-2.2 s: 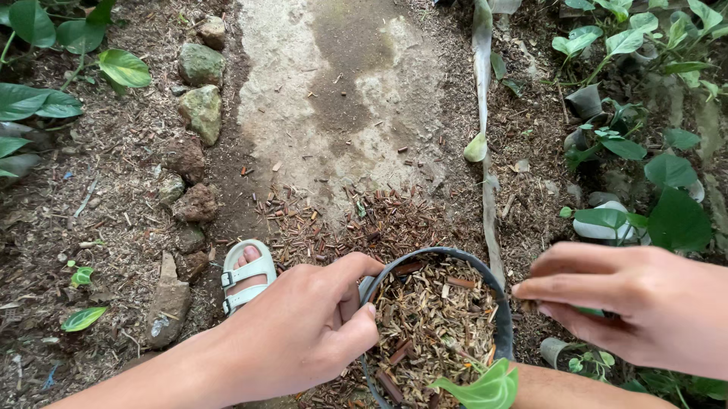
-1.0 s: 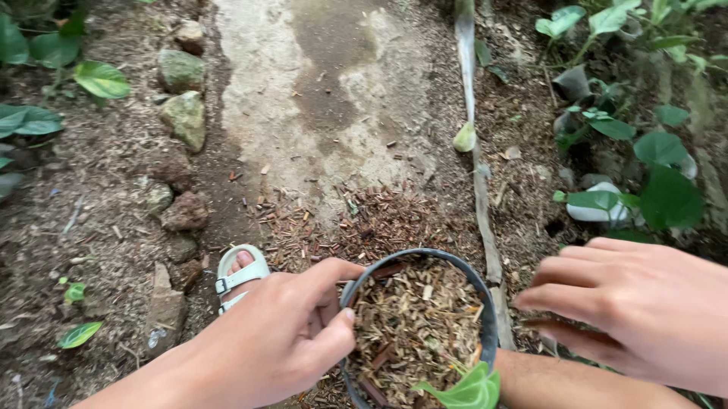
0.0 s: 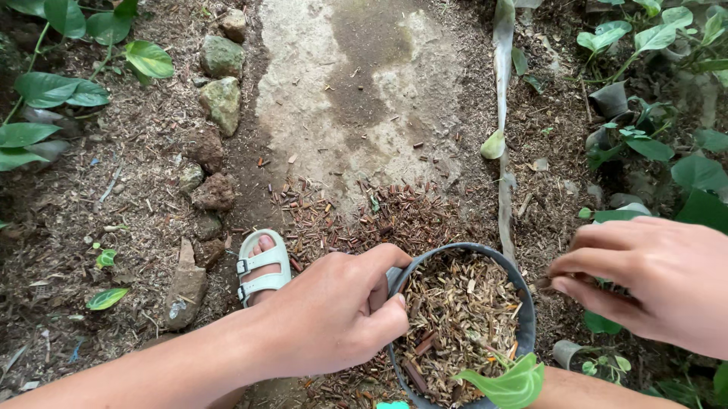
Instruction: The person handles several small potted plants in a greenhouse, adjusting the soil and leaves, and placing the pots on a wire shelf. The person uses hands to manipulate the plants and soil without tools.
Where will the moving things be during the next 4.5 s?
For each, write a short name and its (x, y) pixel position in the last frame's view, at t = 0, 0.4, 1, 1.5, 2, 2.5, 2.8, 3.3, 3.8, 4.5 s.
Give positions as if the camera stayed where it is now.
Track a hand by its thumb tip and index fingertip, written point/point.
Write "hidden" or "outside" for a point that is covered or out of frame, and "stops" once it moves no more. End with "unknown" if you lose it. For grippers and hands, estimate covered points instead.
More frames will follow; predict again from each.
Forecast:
dark plastic pot with green seedling and wood-chip mulch: (461, 326) (467, 241) (492, 272) (450, 147) (450, 186) (453, 179) (453, 177) (459, 192) (440, 198) (455, 204)
left hand: (399, 307)/(403, 284) (389, 247)/(390, 215) (433, 364)/(451, 171) (457, 263)/(370, 94) (455, 266)/(360, 124) (461, 262)/(363, 115) (462, 267)/(368, 108) (459, 277)/(381, 123) (437, 288)/(373, 124) (443, 290)/(381, 132)
right hand: (562, 294)/(553, 276) (533, 219)/(512, 209) (514, 134)/(474, 131) outside/(510, 75) (493, 233)/(496, 176) (573, 219)/(582, 184) (604, 241)/(604, 194) (530, 254)/(533, 242) (593, 215)/(577, 181) (562, 319)/(538, 275)

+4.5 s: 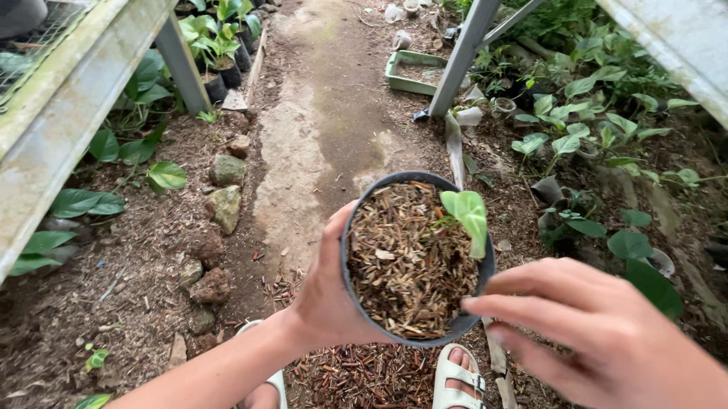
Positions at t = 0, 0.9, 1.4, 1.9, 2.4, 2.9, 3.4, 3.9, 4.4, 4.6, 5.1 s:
left hand: (420, 335)/(359, 209) (415, 333)/(366, 209) (418, 331)/(361, 209) (416, 335)/(363, 209) (414, 331)/(364, 210) (413, 334)/(365, 210) (413, 338)/(367, 212) (410, 341)/(365, 212) (409, 344)/(365, 212) (413, 340)/(363, 210) (417, 342)/(367, 216)
right hand: (507, 344)/(484, 309) (480, 349)/(467, 337) (455, 351)/(446, 325) (478, 347)/(469, 332) (451, 364)/(426, 323) (480, 354)/(468, 342) (472, 361)/(441, 321) (476, 343)/(467, 313) (513, 390)/(503, 369) (480, 345)/(488, 320) (467, 324)/(477, 310)

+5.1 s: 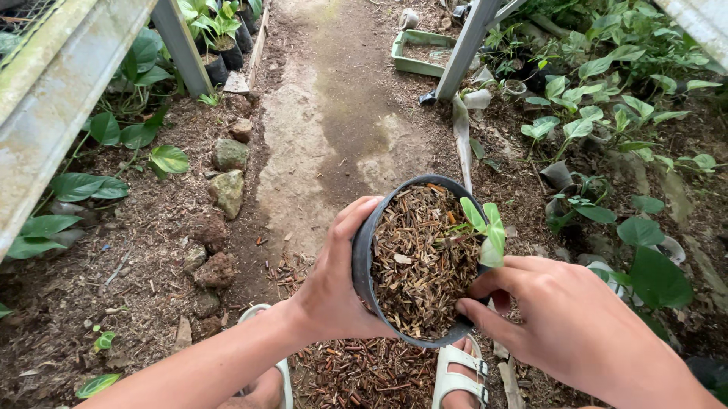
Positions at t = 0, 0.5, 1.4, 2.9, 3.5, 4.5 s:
dark plastic pot with green seedling and wood-chip mulch: (425, 260) (427, 253) (433, 276) (450, 318) (454, 320) (458, 329)
left hand: (419, 333)/(371, 204) (412, 329)/(365, 197) (404, 345)/(381, 211) (405, 379)/(421, 243) (411, 389)/(424, 244) (409, 394)/(432, 251)
right hand: (471, 315)/(480, 300) (531, 339)/(540, 330) (508, 275)/(499, 244) (529, 269)/(504, 246) (510, 282)/(497, 253) (531, 278)/(516, 251)

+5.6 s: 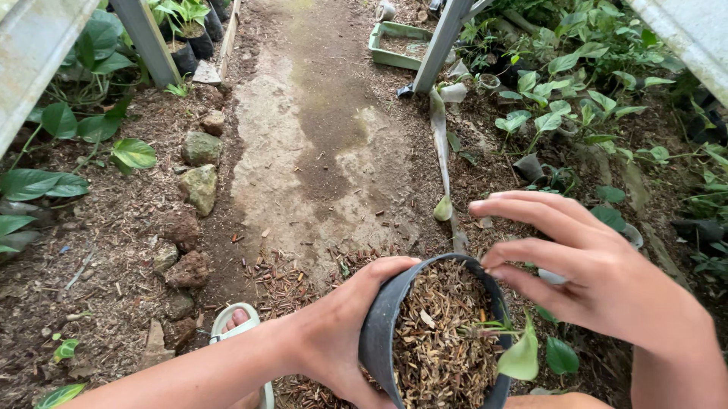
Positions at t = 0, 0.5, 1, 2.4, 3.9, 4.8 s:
dark plastic pot with green seedling and wood-chip mulch: (437, 337) (437, 337) (438, 331) (433, 327) (421, 279) (402, 185)
left hand: (388, 408)/(410, 262) outside/(413, 262) (390, 402)/(410, 256) (385, 388)/(410, 250) (397, 351)/(378, 220) (408, 289)/(376, 168)
right hand: (490, 284)/(476, 258) (483, 294)/(478, 270) (512, 274)/(493, 251) (505, 259)/(495, 239) (536, 212)/(534, 201) (503, 181)/(436, 166)

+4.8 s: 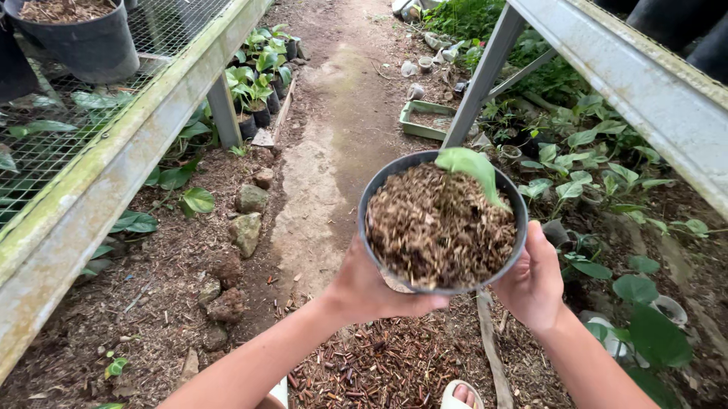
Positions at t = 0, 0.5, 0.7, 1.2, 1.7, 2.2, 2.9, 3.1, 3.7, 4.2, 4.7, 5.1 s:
dark plastic pot with green seedling and wood-chip mulch: (442, 223) (436, 230) (440, 237) (440, 238) (455, 255) (447, 247) (461, 260) (453, 254) (448, 250) (456, 258) (461, 258) (465, 264)
left hand: (446, 311)/(421, 207) (449, 295)/(376, 194) (458, 302)/(384, 198) (456, 306)/(381, 199) (464, 324)/(401, 211) (464, 315)/(395, 205) (466, 326)/(410, 212) (464, 326)/(402, 210) (460, 318)/(398, 207) (458, 327)/(405, 211) (460, 323)/(410, 210) (463, 329)/(416, 215)
right hand: (533, 225)/(472, 210) (521, 231)/(520, 207) (489, 253)/(492, 231) (543, 263)/(541, 254) (490, 242)/(491, 227) (530, 254)/(526, 242) (505, 240)/(510, 226) (524, 253)/(520, 247) (520, 280)/(516, 270) (502, 305)/(500, 289) (500, 298)/(497, 270) (491, 305)/(487, 283)

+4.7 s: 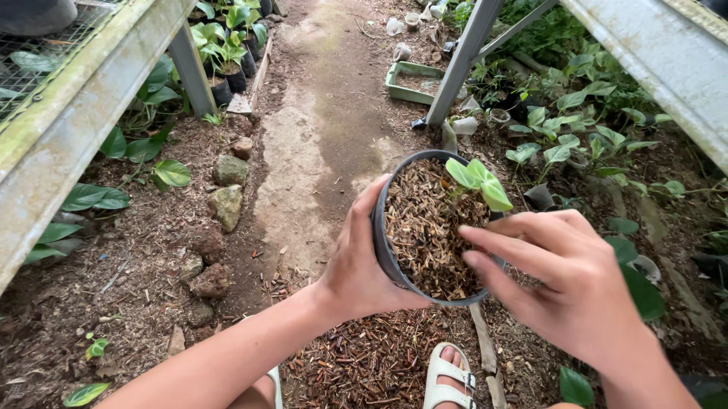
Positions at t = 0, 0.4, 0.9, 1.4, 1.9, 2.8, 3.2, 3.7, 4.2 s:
dark plastic pot with green seedling and wood-chip mulch: (441, 228) (446, 234) (451, 242) (458, 246) (449, 241) (447, 247) (457, 255) (492, 275) (461, 238)
left hand: (442, 295)/(384, 180) (445, 301)/(391, 185) (450, 302)/(398, 191) (449, 308)/(405, 193) (444, 308)/(395, 190) (442, 314)/(398, 195) (450, 318)/(413, 196) (505, 289)/(493, 219) (451, 281)/(417, 204)
right hand: (483, 269)/(479, 240) (473, 278)/(468, 255) (461, 258)/(464, 243) (447, 265)/(435, 230) (490, 335)/(475, 314) (458, 298)/(461, 275) (489, 267)/(482, 235) (443, 304)/(439, 282) (506, 324)/(495, 305)

